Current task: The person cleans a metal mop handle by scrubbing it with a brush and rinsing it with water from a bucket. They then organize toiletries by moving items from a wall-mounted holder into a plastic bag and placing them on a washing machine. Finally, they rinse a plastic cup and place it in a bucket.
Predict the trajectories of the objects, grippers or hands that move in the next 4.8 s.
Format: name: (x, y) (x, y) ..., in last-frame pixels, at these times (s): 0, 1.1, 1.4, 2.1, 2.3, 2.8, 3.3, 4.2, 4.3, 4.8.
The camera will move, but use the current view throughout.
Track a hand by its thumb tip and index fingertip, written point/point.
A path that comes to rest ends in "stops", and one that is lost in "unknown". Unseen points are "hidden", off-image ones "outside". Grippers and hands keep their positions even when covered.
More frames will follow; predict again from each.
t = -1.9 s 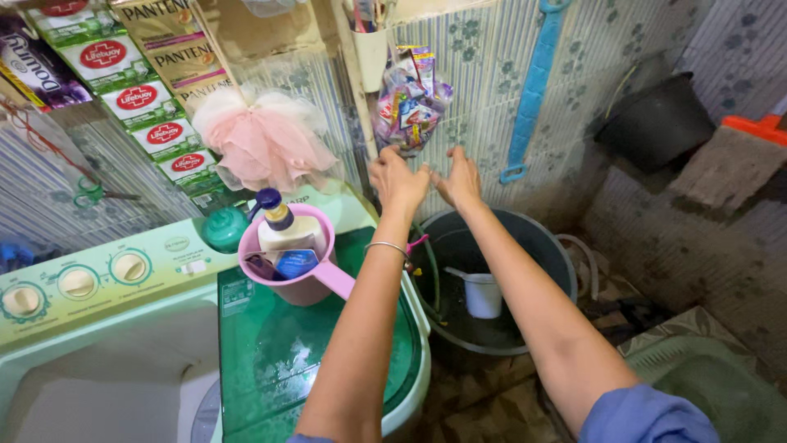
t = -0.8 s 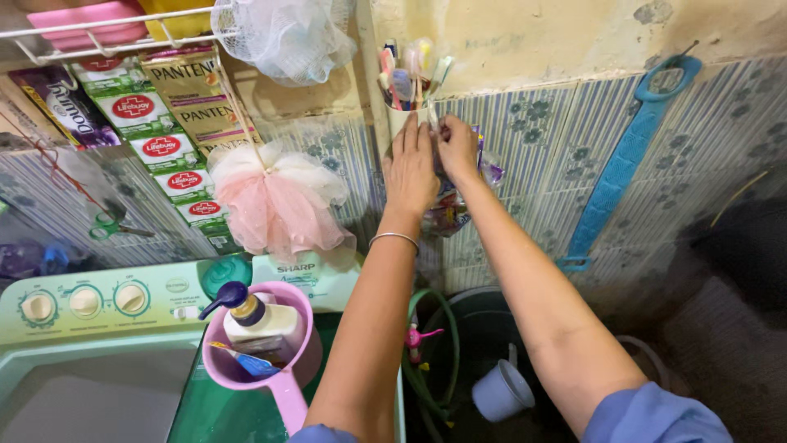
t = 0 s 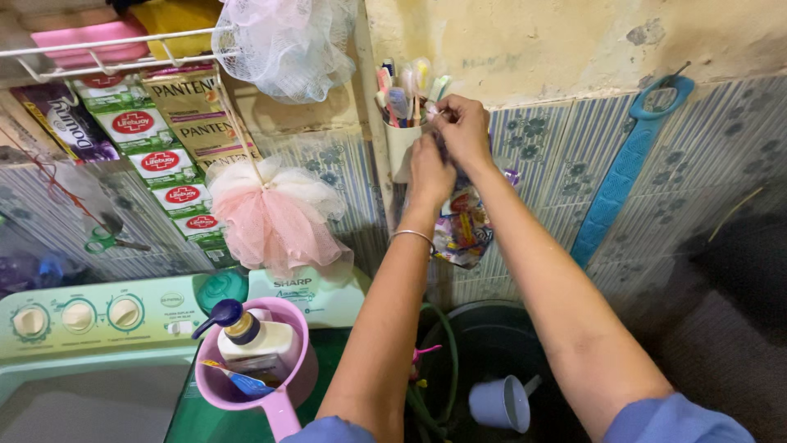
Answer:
clear plastic bag of empty sachets: (465, 221) (454, 232) (450, 230) (465, 180) (464, 179) (470, 169) (466, 177) (468, 153) stops
left hand: (444, 155)/(433, 131) (434, 143)/(434, 143) (417, 131)/(422, 129) (414, 123)/(416, 116) (414, 131)/(412, 120) (426, 115)/(424, 97) (428, 116)/(424, 99) (428, 109)/(419, 89) (426, 106)/(418, 88) (420, 94)/(430, 98)
right hand: (431, 115)/(434, 112) (445, 162)/(450, 149) (446, 153)/(446, 145) (459, 106)/(449, 79) (454, 110)/(438, 80) (459, 102)/(432, 73) (455, 108)/(445, 88) (448, 93)/(436, 71) (448, 91)/(438, 68) (463, 89)/(438, 57)

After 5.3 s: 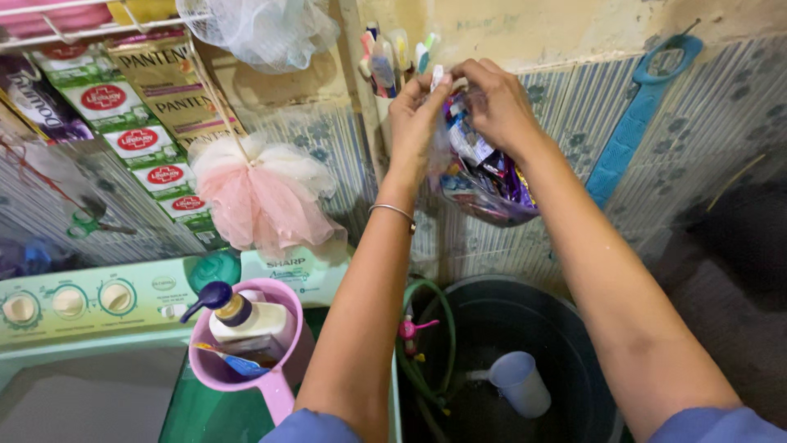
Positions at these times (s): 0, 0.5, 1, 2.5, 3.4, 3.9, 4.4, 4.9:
clear plastic bag of empty sachets: (480, 170) (467, 244) (420, 303) outside outside outside outside outside
left hand: (443, 82)/(448, 81) (434, 138)/(430, 131) (370, 205)/(368, 189) outside outside outside outside outside
right hand: (470, 95)/(454, 73) (439, 187)/(434, 169) (384, 245)/(377, 227) outside outside outside (214, 382)/(205, 377) (186, 358)/(196, 347)

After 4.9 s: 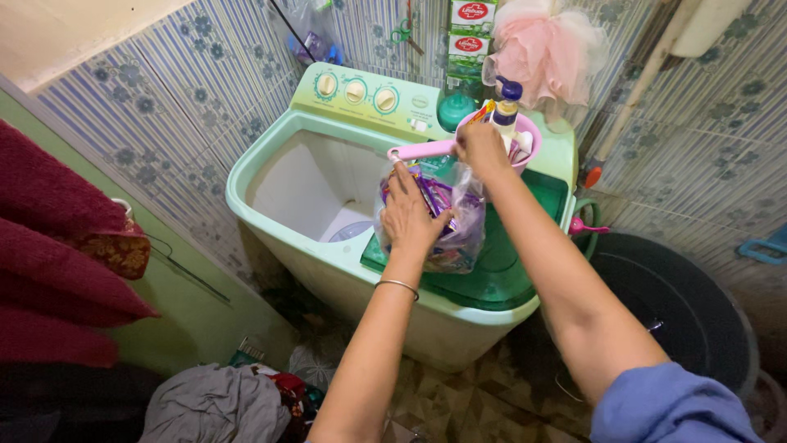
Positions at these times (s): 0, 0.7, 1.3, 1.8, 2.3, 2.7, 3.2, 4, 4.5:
clear plastic bag of empty sachets: (445, 221) (444, 224) (438, 232) (433, 233) (424, 232) (434, 234) (426, 234) (444, 239) (444, 236)
pink water dipper holding toiletries: (504, 143) (500, 158) stops
left hand: (453, 214)/(392, 161) (454, 223)/(427, 175) (435, 190)/(408, 152) (422, 200)/(412, 162) (399, 179)/(402, 177) (425, 189)/(419, 167) (406, 186)/(406, 160) (443, 210)/(439, 181) (443, 191)/(452, 187)
right hand: (452, 146)/(460, 143) (478, 165)/(477, 175) (435, 197)/(460, 188) (437, 209)/(449, 194) (426, 210)/(426, 205) (437, 198)/(429, 195) (429, 228)/(420, 214) (440, 199)/(439, 187) (442, 185)/(437, 178)

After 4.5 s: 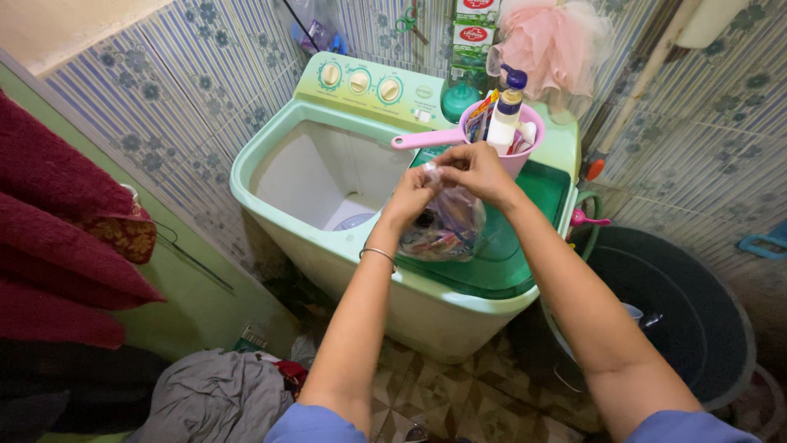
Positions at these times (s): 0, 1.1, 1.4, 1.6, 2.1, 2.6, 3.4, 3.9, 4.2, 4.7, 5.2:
clear plastic bag of empty sachets: (443, 224) (430, 230) (442, 226) (447, 226) (439, 217) (438, 219) (440, 210) (437, 216) (421, 213) (357, 250) (259, 357)
left hand: (443, 179)/(451, 176) (425, 188)/(425, 182) (426, 181)/(426, 178) (430, 183)/(430, 180) (414, 203)/(409, 204) (385, 185)/(396, 198) (419, 177)/(421, 155) (426, 171)/(421, 158) (405, 176)/(399, 164) (351, 215)/(338, 203) (194, 332)/(191, 338)
right hand: (441, 173)/(436, 166) (431, 168)/(431, 172) (426, 174)/(419, 172) (433, 172)/(429, 162) (461, 167)/(455, 159) (454, 167)/(457, 161) (441, 161)/(444, 142) (423, 161)/(419, 149) (399, 148)/(401, 136) (330, 197)/(324, 184) (203, 329)/(197, 320)

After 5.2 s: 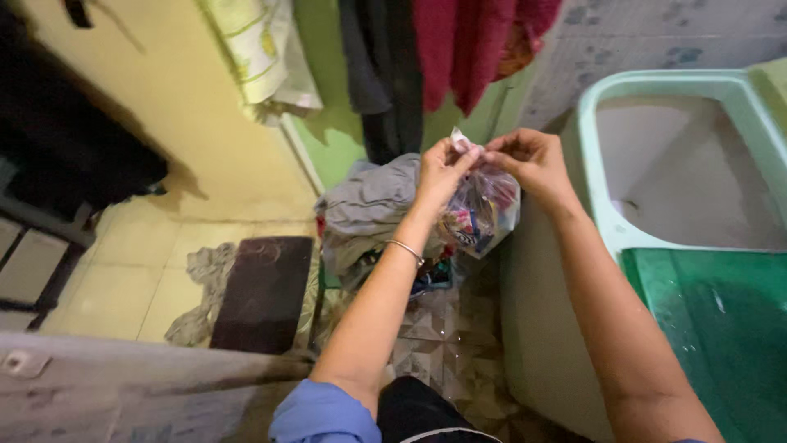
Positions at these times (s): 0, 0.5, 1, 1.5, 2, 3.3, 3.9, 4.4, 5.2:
clear plastic bag of empty sachets: (480, 207) (212, 107) (100, 154) (45, 151) outside (8, 83) outside outside outside
left hand: (476, 154)/(470, 156) (197, 76)/(183, 73) (17, 113)/(4, 97) outside outside outside outside outside outside
right hand: (491, 156)/(492, 149) (190, 74)/(164, 41) (41, 105)/(14, 95) outside outside outside outside outside outside

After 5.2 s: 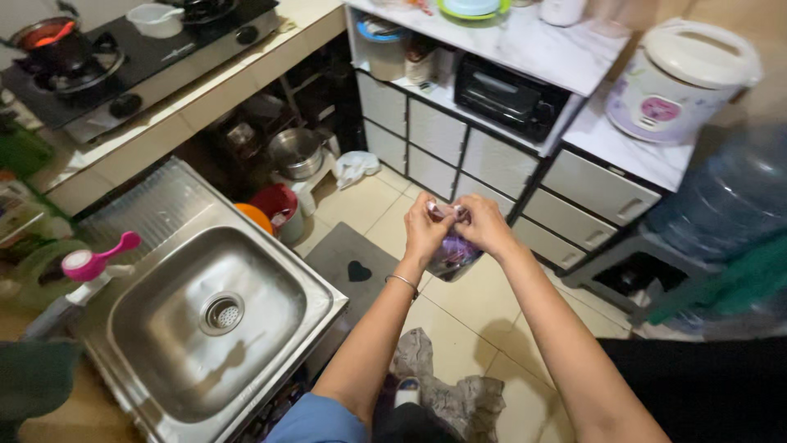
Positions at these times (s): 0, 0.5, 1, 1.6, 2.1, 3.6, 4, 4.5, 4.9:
clear plastic bag of empty sachets: (453, 250) (433, 202) (407, 144) (405, 105) (413, 88) (388, 123) (388, 123) hidden hidden
left hand: (455, 214)/(436, 207) (440, 162)/(428, 157) (386, 125)/(380, 119) (388, 121)/(372, 110) (395, 95)/(381, 89) (297, 238)/(283, 239) (277, 331)/(258, 343) outside outside
right hand: (456, 221)/(452, 207) (440, 168)/(439, 161) (416, 118)/(416, 116) (417, 83)/(416, 81) (421, 69)/(417, 66) (293, 197)/(287, 197) (269, 281)/(265, 280) (183, 382)/(169, 387) outside

